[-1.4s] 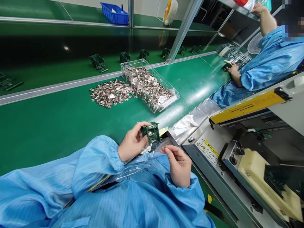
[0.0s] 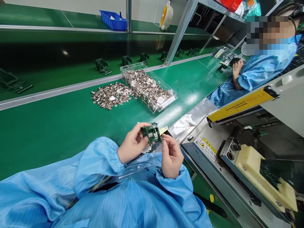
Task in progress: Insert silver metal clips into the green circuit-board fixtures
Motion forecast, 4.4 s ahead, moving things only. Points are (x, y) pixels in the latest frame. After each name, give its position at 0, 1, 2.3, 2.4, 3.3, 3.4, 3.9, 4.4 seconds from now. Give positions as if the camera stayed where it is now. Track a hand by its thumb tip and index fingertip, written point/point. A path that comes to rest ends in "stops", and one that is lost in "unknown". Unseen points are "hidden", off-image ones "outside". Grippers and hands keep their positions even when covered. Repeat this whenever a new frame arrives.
green circuit-board fixture: (152, 134) (147, 128) (145, 125) (145, 126) outside outside (290, 180) (284, 179)
green circuit-board fixture: (272, 174) (272, 174) (272, 174) (272, 174) (289, 176) (287, 175) (232, 132) hidden
left hand: (150, 137)/(149, 126) (144, 132)/(144, 122) (146, 132)/(142, 121) (146, 132)/(142, 121) (291, 191)/outside (302, 198)/outside (254, 148)/(241, 122) unknown
right hand: (164, 143)/(162, 141) (143, 154)/(145, 160) (151, 171)/(148, 167) (151, 170)/(148, 165) outside outside (303, 194)/outside (291, 205)/(292, 196)

